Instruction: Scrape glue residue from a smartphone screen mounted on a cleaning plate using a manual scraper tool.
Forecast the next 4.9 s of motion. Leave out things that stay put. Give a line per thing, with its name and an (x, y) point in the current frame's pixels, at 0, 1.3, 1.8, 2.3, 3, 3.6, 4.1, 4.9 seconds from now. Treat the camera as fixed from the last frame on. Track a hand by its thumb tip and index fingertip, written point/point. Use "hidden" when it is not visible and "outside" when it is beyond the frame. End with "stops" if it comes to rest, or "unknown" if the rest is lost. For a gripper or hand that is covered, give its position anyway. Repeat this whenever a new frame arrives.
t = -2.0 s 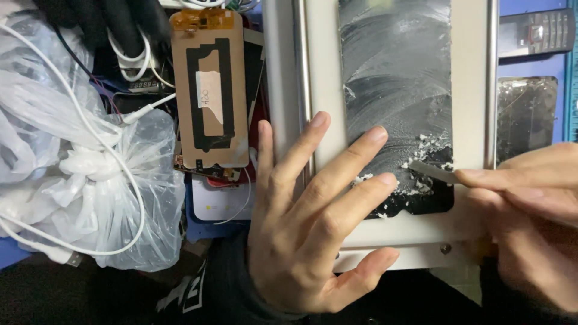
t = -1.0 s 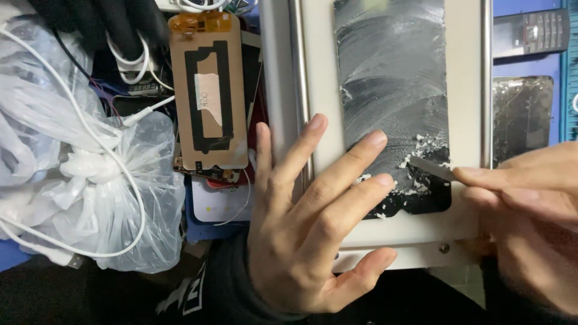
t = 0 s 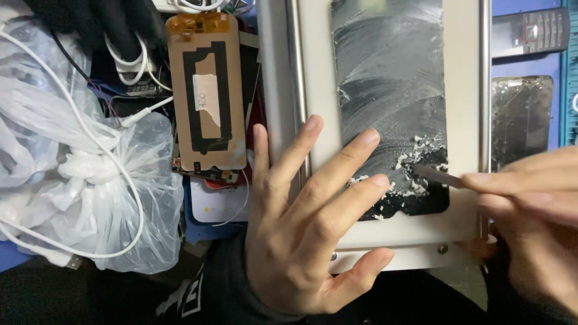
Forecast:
thin metal scraper: (454, 181) (478, 202) (475, 199) (472, 206) (459, 206) (458, 202) (451, 204) (470, 205)
right hand: (492, 192)/(494, 189) (487, 201)/(485, 194) (499, 200)/(490, 195) (506, 208)/(498, 208) (493, 210)/(494, 211) (478, 203)/(491, 193) (470, 208)/(490, 203) (471, 209)/(494, 204)

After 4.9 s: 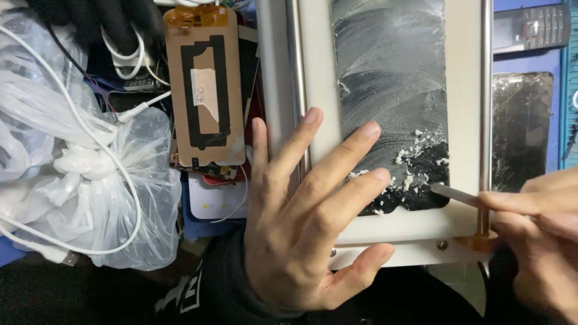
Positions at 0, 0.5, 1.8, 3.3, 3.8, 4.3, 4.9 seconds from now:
thin metal scraper: (471, 200) (472, 206) (459, 193) (442, 193) (449, 185) (470, 193) (464, 195)
right hand: (473, 205)/(497, 200) (477, 207)/(485, 203) (476, 199)/(481, 186) (486, 199)/(480, 190) (493, 195)/(492, 184) (499, 201)/(484, 187) (472, 194)/(473, 189)

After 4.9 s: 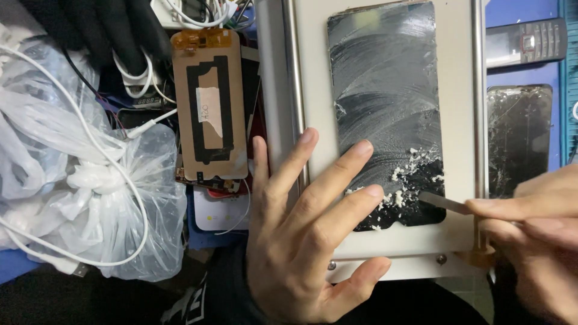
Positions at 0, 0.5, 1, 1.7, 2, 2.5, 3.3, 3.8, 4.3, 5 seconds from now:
thin metal scraper: (458, 208) (447, 201) (442, 199) (439, 196) (447, 196) (434, 199) (439, 201) (446, 203) (439, 207) hidden
right hand: (466, 206)/(466, 202) (486, 207)/(483, 196) (486, 203)/(492, 202) (482, 205)/(470, 193) (476, 197)/(470, 189) (476, 208)/(466, 196) (457, 211)/(456, 192) (477, 209)/(465, 195) (469, 214)/(460, 201) unknown

